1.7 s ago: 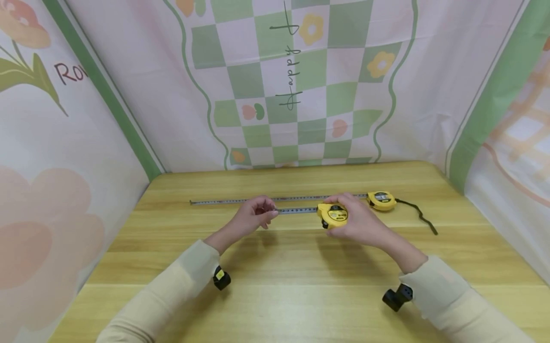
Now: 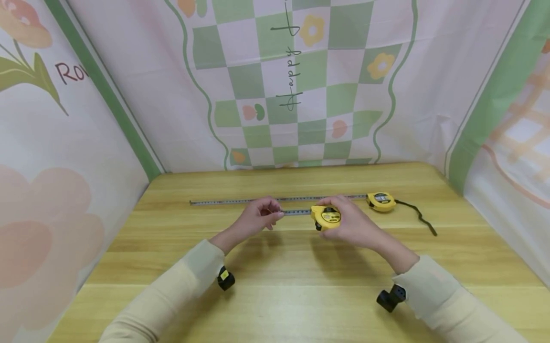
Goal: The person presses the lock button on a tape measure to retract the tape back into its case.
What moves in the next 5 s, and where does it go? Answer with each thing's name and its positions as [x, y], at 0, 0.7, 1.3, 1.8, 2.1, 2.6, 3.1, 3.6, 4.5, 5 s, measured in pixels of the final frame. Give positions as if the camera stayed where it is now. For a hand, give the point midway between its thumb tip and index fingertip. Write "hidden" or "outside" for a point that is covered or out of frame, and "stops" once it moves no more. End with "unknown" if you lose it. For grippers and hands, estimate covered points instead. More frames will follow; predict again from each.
yellow tape measure with round label: [327, 217] [323, 218] [321, 219] [319, 219] [318, 219] [316, 219] [315, 221] [312, 221] stops
left hand: [294, 214] [297, 215] [298, 216] [300, 215] [301, 216] [303, 215] stops
right hand: [330, 220] [327, 220] [325, 221] [323, 221] [323, 221] [320, 222] [318, 222] [317, 223] stops

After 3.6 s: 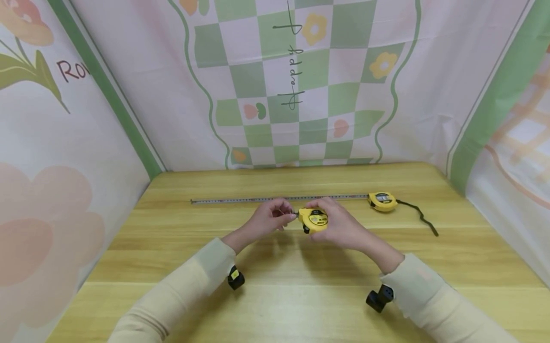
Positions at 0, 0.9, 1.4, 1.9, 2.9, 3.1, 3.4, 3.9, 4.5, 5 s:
yellow tape measure with round label: [314, 220] [312, 221] [311, 222] [310, 222] [307, 223] [307, 224] [306, 225] [305, 227] stops
left hand: [307, 216] [307, 217] [307, 217] [307, 216] [310, 222] [310, 224] [310, 226] [310, 229] stops
right hand: [318, 223] [316, 224] [316, 225] [314, 225] [313, 225] [312, 227] [311, 228] [312, 231] [313, 234] [313, 236]

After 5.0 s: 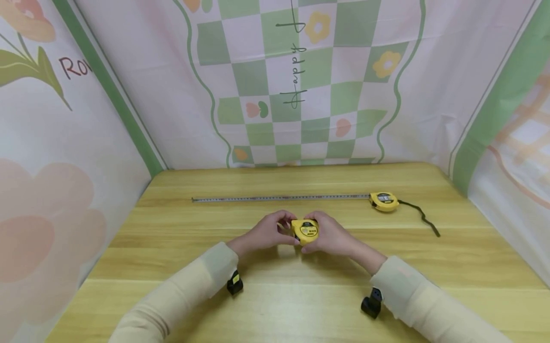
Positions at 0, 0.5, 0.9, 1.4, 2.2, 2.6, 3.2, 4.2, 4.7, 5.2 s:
left hand: [309, 232] [308, 232] [307, 233] [306, 234] [305, 235] [305, 235] [304, 232] [291, 219] [269, 209] [241, 200]
right hand: [314, 236] [313, 236] [311, 238] [311, 240] [311, 239] [311, 237] [313, 233] [330, 218] [351, 204] [374, 198]

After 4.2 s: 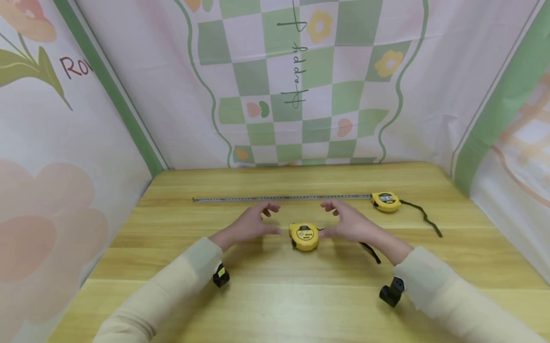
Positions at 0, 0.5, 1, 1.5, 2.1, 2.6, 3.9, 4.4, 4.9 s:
left hand: [292, 219] [270, 209] [242, 200] [220, 197] [208, 197] stops
right hand: [331, 218] [352, 204] [376, 198] [386, 197] [390, 197] [390, 199] [387, 200] [387, 201] [390, 197]

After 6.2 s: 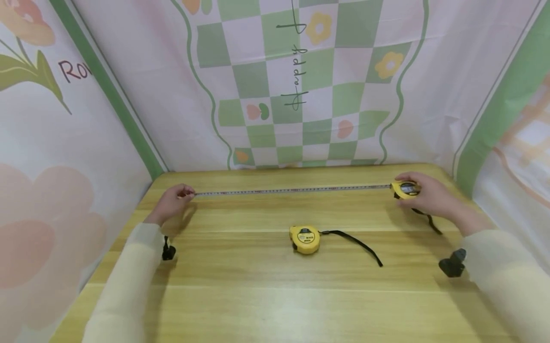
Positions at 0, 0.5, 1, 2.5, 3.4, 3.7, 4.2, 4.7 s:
yellow tape measure with black and silver label: [406, 190] [412, 188] [416, 191] stops
right hand: [407, 191] [411, 192] [413, 196] [422, 205] [418, 194] stops

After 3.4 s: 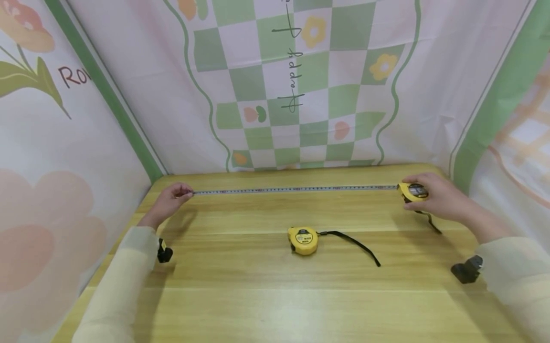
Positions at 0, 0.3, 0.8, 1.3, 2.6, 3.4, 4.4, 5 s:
yellow tape measure with black and silver label: [414, 192] [414, 192] [415, 191] [413, 190] [406, 188] [402, 187] [397, 188] [394, 187]
left hand: [204, 193] [204, 194] [205, 194] [206, 194] [209, 192] [211, 192] [216, 191] [221, 190]
right hand: [414, 194] [414, 194] [415, 193] [413, 191] [405, 189] [402, 188] [395, 188] [392, 188]

